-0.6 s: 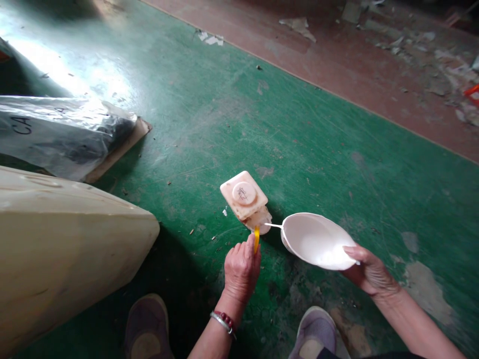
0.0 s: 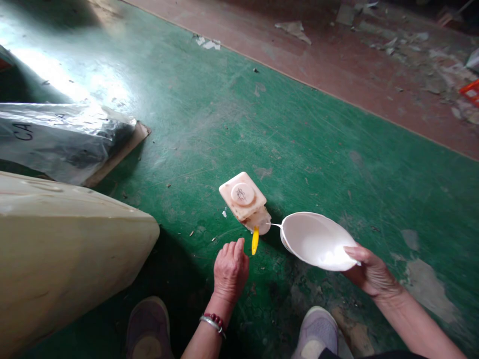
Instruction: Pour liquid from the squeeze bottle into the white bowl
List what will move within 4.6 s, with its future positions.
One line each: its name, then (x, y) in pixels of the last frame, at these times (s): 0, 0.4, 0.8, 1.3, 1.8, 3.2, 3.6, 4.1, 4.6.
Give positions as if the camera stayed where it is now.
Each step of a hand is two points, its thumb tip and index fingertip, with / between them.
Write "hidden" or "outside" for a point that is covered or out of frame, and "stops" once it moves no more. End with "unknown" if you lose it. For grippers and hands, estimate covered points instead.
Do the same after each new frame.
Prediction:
cream plastic squeeze bottle: (245, 201) (245, 201) (245, 201) (243, 202) (247, 203) (241, 210) (238, 211) stops
white bowl: (319, 241) (316, 241) (318, 240) (323, 236) (327, 234) (332, 232) (329, 234) (314, 237) (306, 235)
small yellow stick: (255, 241) (255, 241) (256, 239) (261, 238) (274, 238) (269, 231) (268, 235) (264, 239) (266, 241)
left hand: (237, 250)/(243, 240) (239, 213)/(261, 196) (248, 209)/(271, 199) (245, 214)/(264, 193) (250, 217)/(266, 189) (240, 233)/(247, 186) (237, 232)/(246, 188) (236, 219)/(253, 195) (242, 220)/(258, 198)
right hand: (342, 246)/(316, 229) (341, 246)/(318, 227) (342, 245)/(320, 227) (347, 241)/(326, 222) (353, 241)/(330, 220) (363, 239)/(337, 214) (359, 241)/(334, 215) (338, 243)/(320, 223) (328, 239)/(315, 222)

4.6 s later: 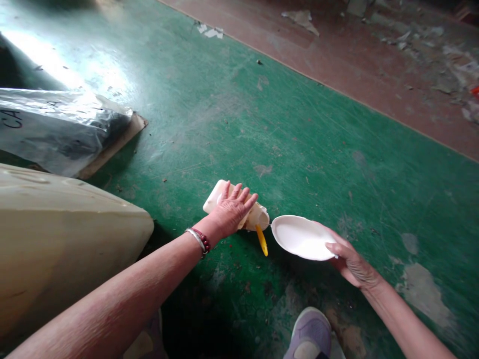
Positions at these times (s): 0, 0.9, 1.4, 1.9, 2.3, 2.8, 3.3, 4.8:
white bowl: (304, 237) (294, 231) (293, 231) (293, 230) (295, 229) (303, 232) (323, 230) (320, 228)
small yellow stick: (262, 241) (261, 240) (261, 239) (261, 240) (260, 241) (266, 241) (276, 239) (272, 238)
left hand: (238, 219)/(256, 197) (239, 218)/(255, 196) (240, 217)/(255, 196) (237, 219)/(255, 196) (237, 221)/(255, 196) (234, 224)/(252, 192) (244, 230)/(253, 189) (240, 229)/(249, 188)
right hand: (327, 242)/(314, 224) (314, 232)/(307, 219) (313, 230)/(307, 218) (311, 230)/(306, 217) (314, 231)/(306, 219) (328, 236)/(315, 219) (351, 237)/(332, 217) (349, 235)/(331, 215)

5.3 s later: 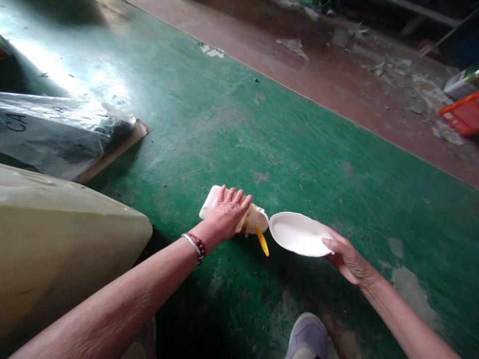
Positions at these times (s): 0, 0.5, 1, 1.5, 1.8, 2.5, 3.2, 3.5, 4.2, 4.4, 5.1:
white bowl: (301, 234) (294, 233) (286, 230) (285, 228) (285, 229) (299, 230) (316, 230) (314, 231) (307, 229) (305, 229) (316, 234)
small yellow stick: (263, 242) (260, 242) (259, 240) (259, 240) (259, 241) (265, 239) (276, 233) (274, 233) (266, 233) (264, 230) (257, 223)
left hand: (235, 224)/(250, 198) (237, 222)/(251, 199) (236, 223)/(251, 199) (236, 222)/(251, 199) (236, 222)/(251, 199) (234, 227)/(248, 194) (247, 227)/(251, 183) (243, 228)/(249, 183) (232, 225)/(241, 181) (233, 224)/(240, 182) (228, 215)/(242, 184)
right hand: (324, 238)/(312, 223) (313, 233)/(304, 221) (302, 228)/(299, 218) (301, 226)/(298, 215) (301, 226)/(298, 216) (321, 231)/(308, 219) (344, 233)/(326, 217) (345, 234)/(323, 217) (336, 231)/(318, 216) (332, 232)/(314, 217) (342, 239)/(322, 225)

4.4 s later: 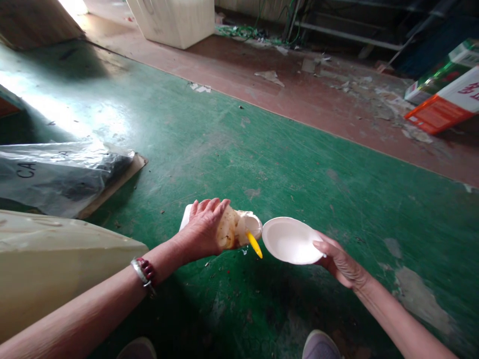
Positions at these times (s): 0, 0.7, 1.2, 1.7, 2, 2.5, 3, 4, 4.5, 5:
cream plastic squeeze bottle: (219, 227) (226, 221) (229, 222) (226, 222) (223, 222) (222, 223) (224, 223) (229, 216) (225, 214) (225, 218)
white bowl: (293, 240) (306, 244) (296, 239) (276, 232) (272, 230) (272, 230) (275, 232) (313, 237) (325, 237) (321, 235)
small yellow stick: (254, 245) (251, 239) (257, 243) (255, 244) (253, 244) (253, 244) (254, 244) (257, 224) (256, 221) (256, 226)
left hand: (226, 243)/(230, 203) (223, 235)/(234, 204) (231, 243)/(242, 206) (224, 240)/(236, 206) (222, 238)/(235, 206) (222, 238)/(234, 206) (222, 238)/(235, 206) (227, 235)/(224, 193) stops
right hand: (315, 240)/(302, 228) (328, 246)/(311, 234) (315, 238)/(304, 229) (290, 229)/(287, 221) (285, 226)/(284, 218) (282, 226)/(284, 217) (290, 230)/(285, 225) (338, 241)/(313, 233) (353, 238)/(327, 227) (348, 236)/(324, 226)

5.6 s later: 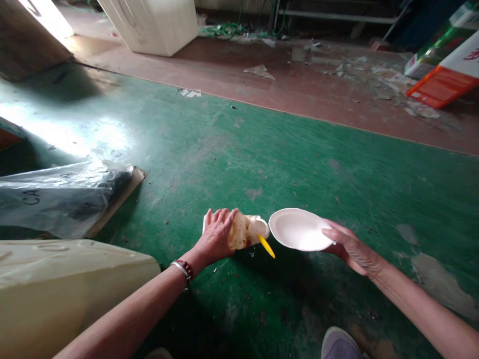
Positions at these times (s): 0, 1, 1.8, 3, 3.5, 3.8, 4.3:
white bowl: (302, 229) (283, 233) (282, 231) (307, 231) (316, 230) (320, 229) (322, 226)
small yellow stick: (267, 247) (264, 248) (264, 248) (276, 251) stops
left hand: (233, 247)/(237, 211) (231, 244)/(241, 212) (231, 244)/(241, 213) (240, 253)/(243, 213) stops
right hand: (323, 228)/(310, 218) (295, 229)/(294, 217) (292, 228)/(293, 215) (329, 230)/(316, 220) (341, 228)/(326, 217) (345, 227)/(329, 215) (348, 224)/(331, 213)

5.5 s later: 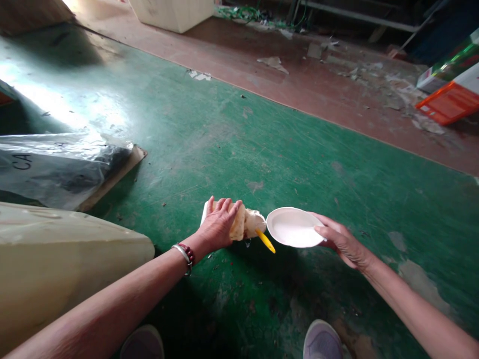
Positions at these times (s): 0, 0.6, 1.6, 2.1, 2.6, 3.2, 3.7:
cream plastic squeeze bottle: (233, 220) (233, 212) (229, 211) (229, 211) (229, 212) (229, 211) (234, 214)
white bowl: (296, 226) (291, 220) (279, 216) (280, 216) (278, 217) (279, 218) (289, 223)
small yellow stick: (266, 241) (263, 232) (260, 230) (261, 230) (261, 230) (260, 229) (267, 235)
left hand: (232, 237)/(241, 202) (231, 226)/(242, 196) (230, 223)/(241, 196) (230, 223)/(241, 196) (229, 223)/(241, 196) (229, 224)/(241, 196) (231, 230)/(241, 197)
right hand: (316, 224)/(307, 214) (306, 216)/(302, 209) (290, 212)/(292, 200) (292, 211)/(292, 203) (289, 212)/(290, 202) (292, 215)/(291, 209) (305, 220)/(300, 212)

